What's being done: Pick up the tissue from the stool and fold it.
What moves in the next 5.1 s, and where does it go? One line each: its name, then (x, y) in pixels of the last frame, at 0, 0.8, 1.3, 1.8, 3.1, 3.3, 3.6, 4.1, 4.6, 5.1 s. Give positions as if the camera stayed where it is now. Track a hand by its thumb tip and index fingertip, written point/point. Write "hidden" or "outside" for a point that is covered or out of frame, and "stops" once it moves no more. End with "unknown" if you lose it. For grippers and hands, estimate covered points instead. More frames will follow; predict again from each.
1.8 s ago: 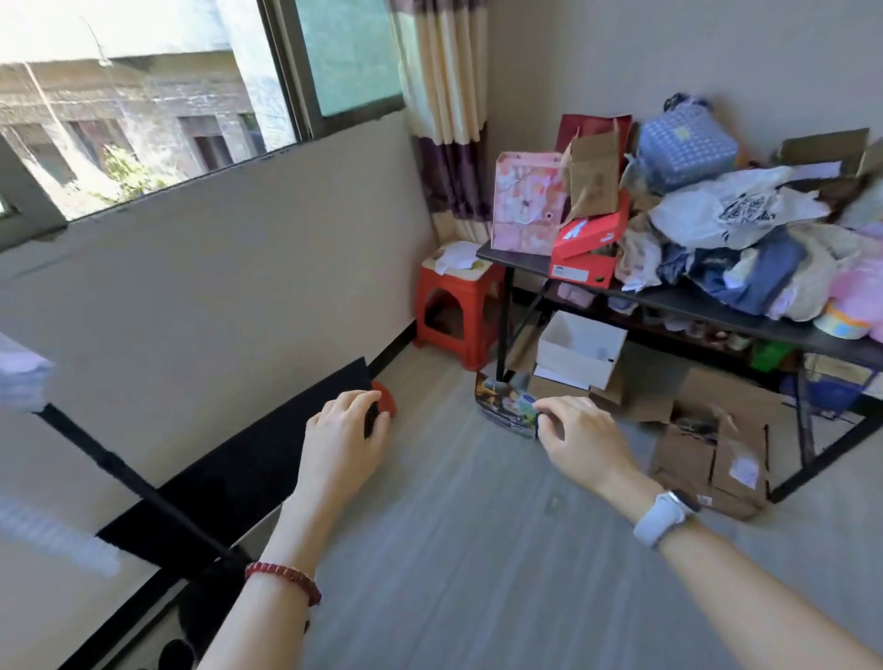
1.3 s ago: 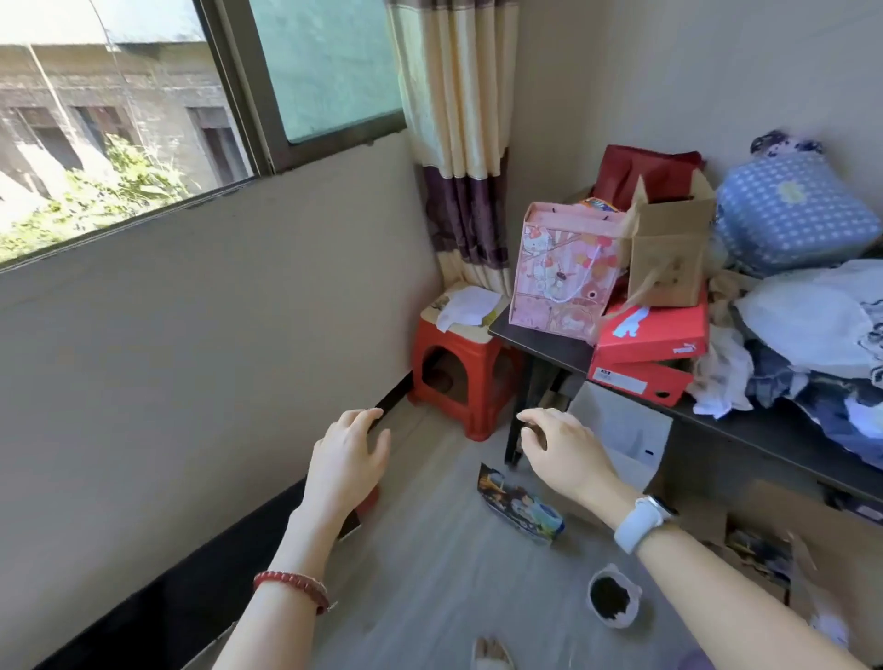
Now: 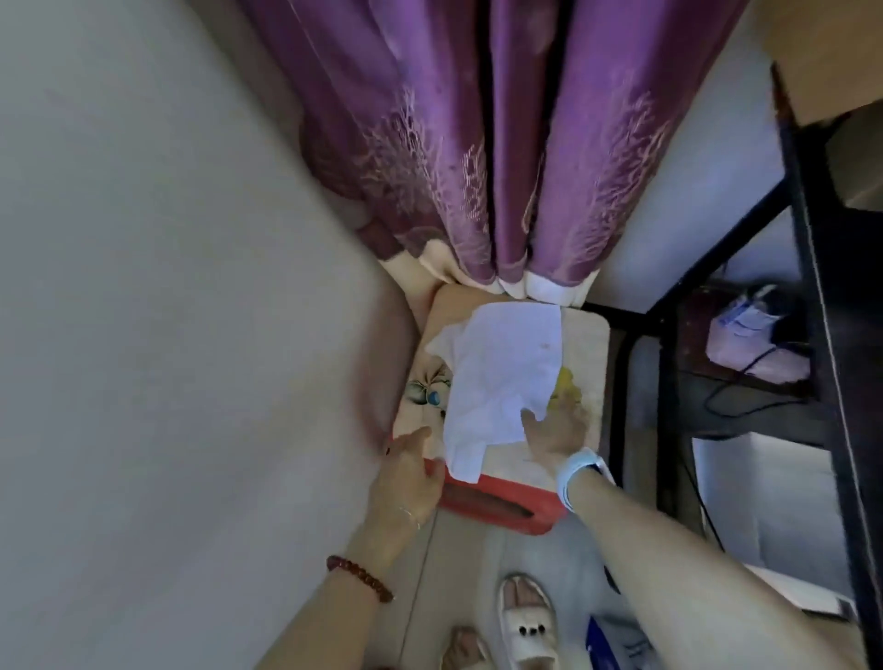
white tissue: (499, 376) (486, 491) hidden hidden hidden hidden hidden hidden hidden hidden
left hand: (434, 453)/(425, 424) (441, 390)/(469, 423) unknown
right hand: (526, 409)/(556, 380) (650, 541)/(617, 504) unknown

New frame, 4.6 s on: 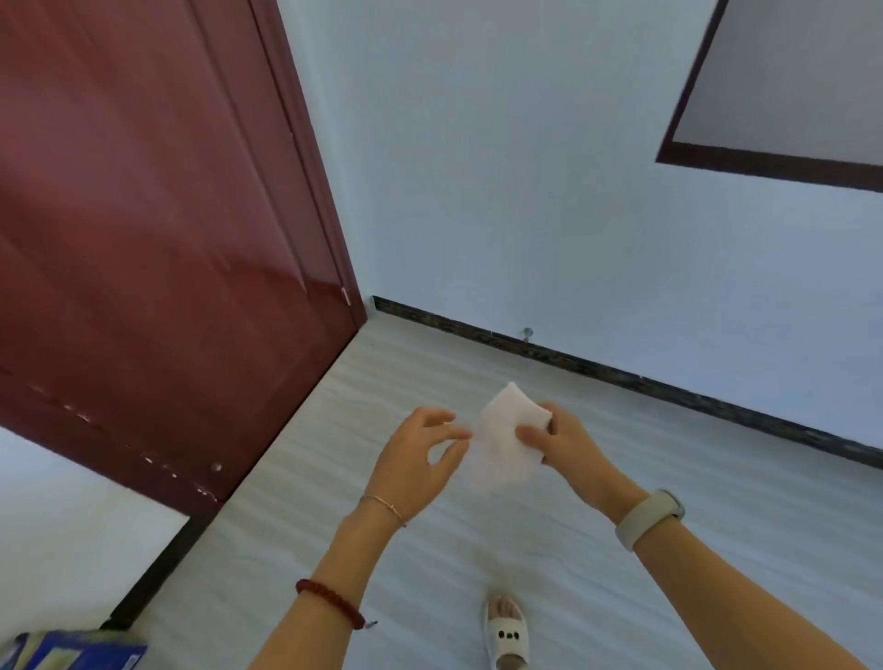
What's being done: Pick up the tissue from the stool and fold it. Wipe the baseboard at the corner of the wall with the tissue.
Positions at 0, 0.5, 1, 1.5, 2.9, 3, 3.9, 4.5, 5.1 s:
white tissue: (502, 438) (393, 278) (387, 224) (396, 294) (392, 314) (389, 321) (378, 316) (409, 323) (429, 323)
left hand: (468, 444)/(469, 428) (381, 285)/(375, 282) (345, 222)/(344, 219) (370, 271)/(365, 261) (383, 273)/(372, 262) stops
right hand: (515, 433)/(514, 418) (395, 262)/(399, 262) (390, 216)/(392, 218) (399, 290)/(402, 291) (393, 315)/(396, 314) (393, 323)/(396, 323) (377, 316)/(381, 318) (405, 323)/(413, 324) (425, 325)/(430, 321)

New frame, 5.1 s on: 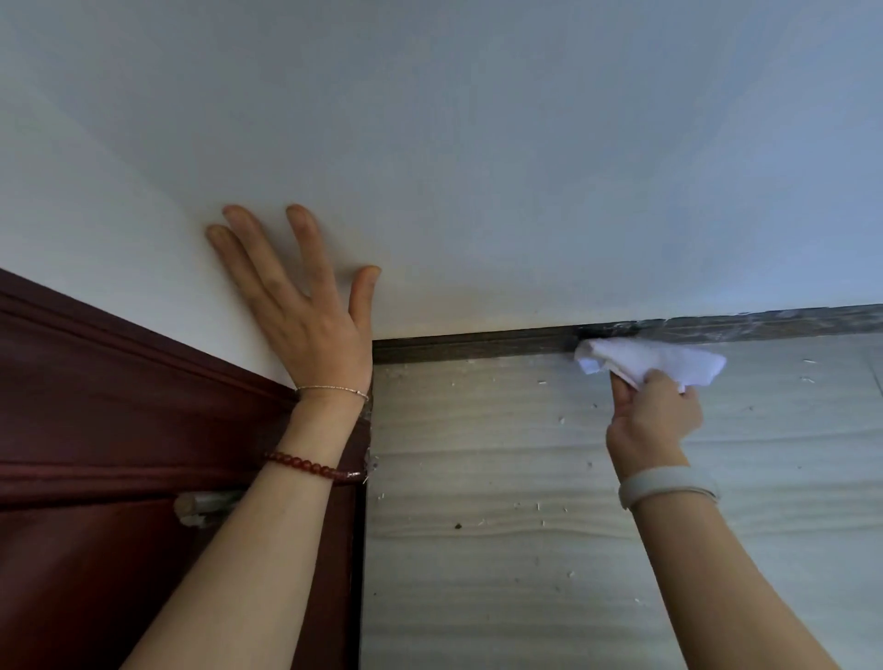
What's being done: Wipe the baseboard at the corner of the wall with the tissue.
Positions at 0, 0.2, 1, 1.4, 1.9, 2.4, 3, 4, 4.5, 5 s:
white tissue: (651, 361) (500, 373) (583, 353) (784, 331) (759, 333) (783, 415) (760, 413) (709, 354) (832, 338) outside
left hand: (374, 245)/(289, 188) (373, 248)/(291, 198) (404, 267)/(325, 202) (499, 299)/(455, 227) (514, 342)/(483, 275) (715, 408)/(682, 363) (763, 364)/(772, 374) (705, 301)/(726, 231) (702, 283)/(695, 215) (691, 286)/(694, 215)
right hand: (638, 375)/(652, 353) (523, 373)/(513, 369) (564, 370)/(573, 359) (763, 341)/(772, 331) (743, 343)/(729, 340) (797, 400)/(788, 394) (859, 424)/(792, 420) (699, 368)/(711, 377) (792, 346)/(798, 341) (871, 354)/(877, 344)

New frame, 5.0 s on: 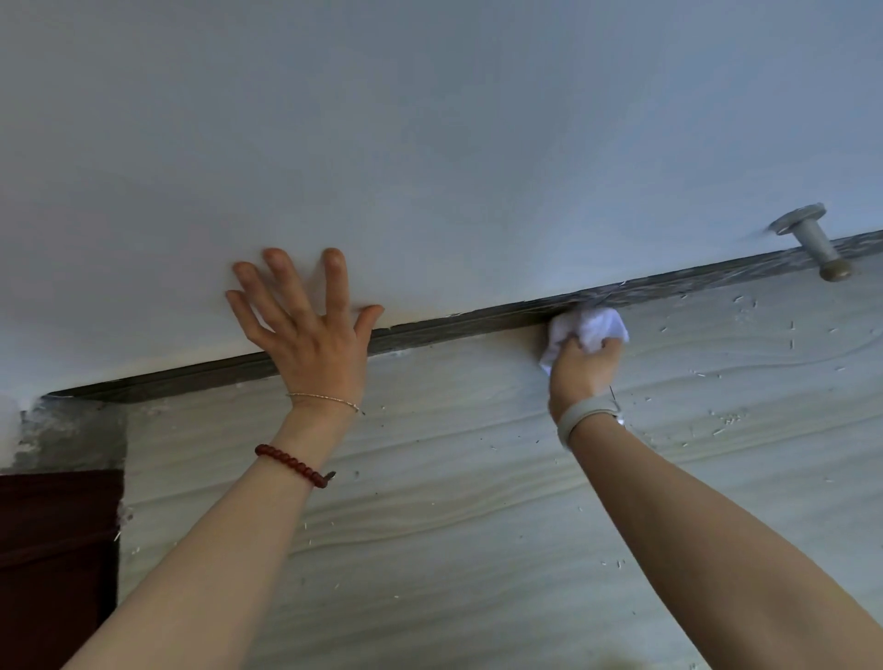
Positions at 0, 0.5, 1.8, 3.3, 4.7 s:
white tissue: (585, 332) (536, 336) (392, 369) (573, 333) (668, 310)
left hand: (389, 297)/(304, 242) (376, 304)/(311, 244) (188, 387)/(134, 324) (574, 262)/(600, 151) (574, 244)/(590, 155)
right hand: (576, 336)/(578, 327) (538, 337)/(547, 332) (370, 358)/(376, 352) (578, 337)/(576, 324) (690, 303)/(682, 299)

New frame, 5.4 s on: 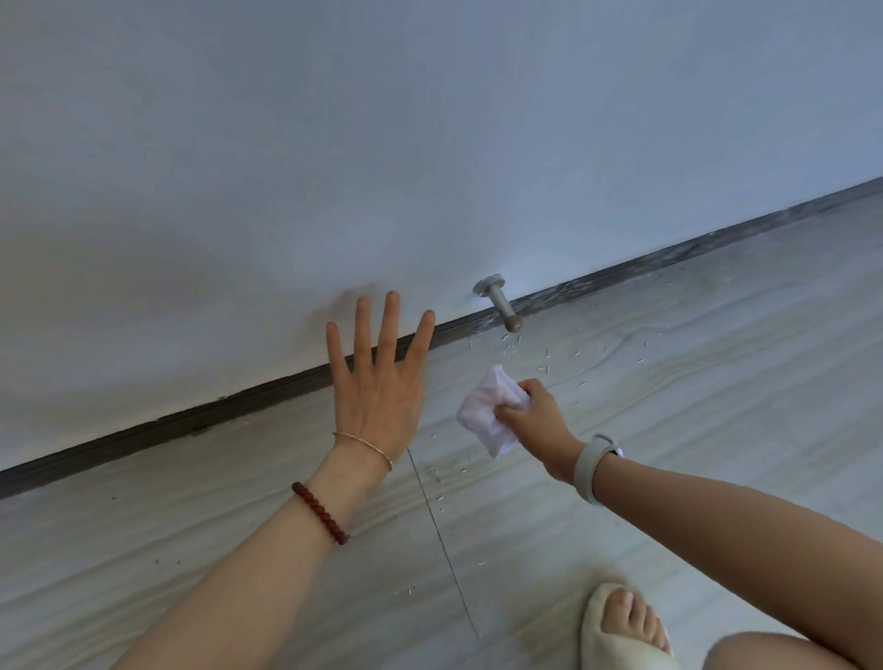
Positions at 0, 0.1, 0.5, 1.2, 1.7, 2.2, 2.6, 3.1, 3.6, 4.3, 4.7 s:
white tissue: (491, 409) (525, 406) (572, 341) (526, 319) (481, 363) (478, 366) (601, 316) (679, 280) (680, 262) (691, 262) (666, 264)
left hand: (405, 373)/(418, 308) (423, 365)/(439, 296) (505, 321)/(495, 260) (509, 292)/(508, 237) (504, 291)/(507, 237) (502, 294)/(503, 238) (504, 292)/(508, 236) (562, 290)/(567, 229) (540, 287)/(573, 217) (637, 253)/(664, 196) (638, 256)/(659, 194)
right hand: (502, 410)/(507, 396) (536, 405)/(542, 395) (583, 339)/(579, 333) (532, 312)/(531, 306) (484, 352)/(477, 347) (483, 364)/(482, 354) (603, 317)/(603, 315) (678, 280)/(688, 279) (679, 259)/(687, 257) (704, 255)/(695, 253) (674, 267)/(657, 258)

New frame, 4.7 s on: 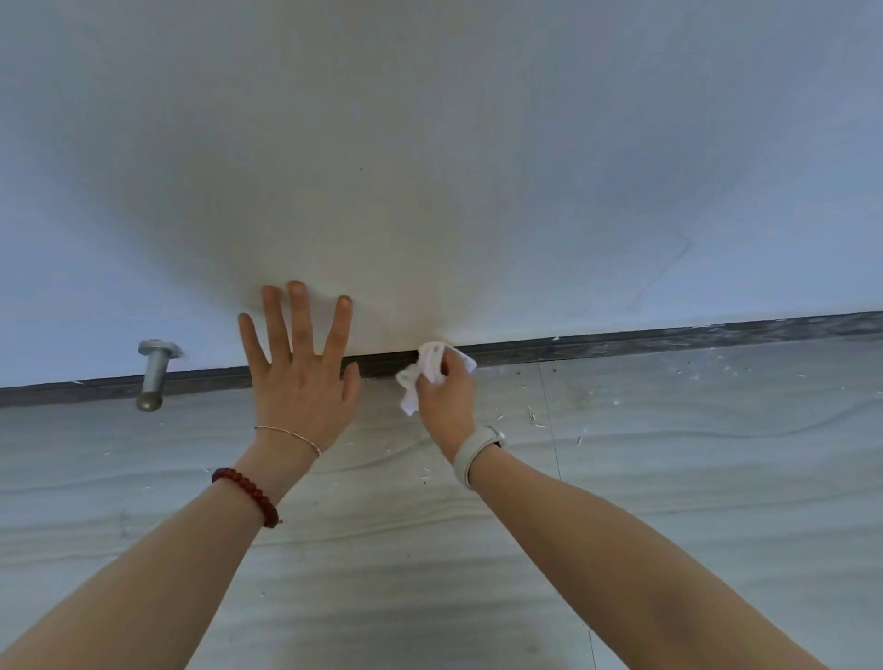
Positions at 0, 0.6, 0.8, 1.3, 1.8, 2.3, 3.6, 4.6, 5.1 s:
white tissue: (430, 370) (502, 373) (496, 382) (402, 405) (520, 374) (589, 389) (604, 399) (616, 354) (672, 355)
left hand: (349, 355)/(339, 286) (368, 344)/(337, 287) (365, 344)/(339, 291) (363, 345)/(341, 290) (355, 347)/(342, 292) (352, 368)/(354, 310) (547, 331)/(617, 275) (565, 306)/(580, 263) (572, 307)/(582, 262)
right hand: (438, 378)/(426, 359) (504, 372)/(504, 370) (510, 380)/(503, 379) (417, 400)/(418, 390) (520, 373)/(523, 365) (596, 395)/(611, 385) (618, 395)/(617, 396) (625, 348)/(627, 338) (653, 354)/(655, 343)

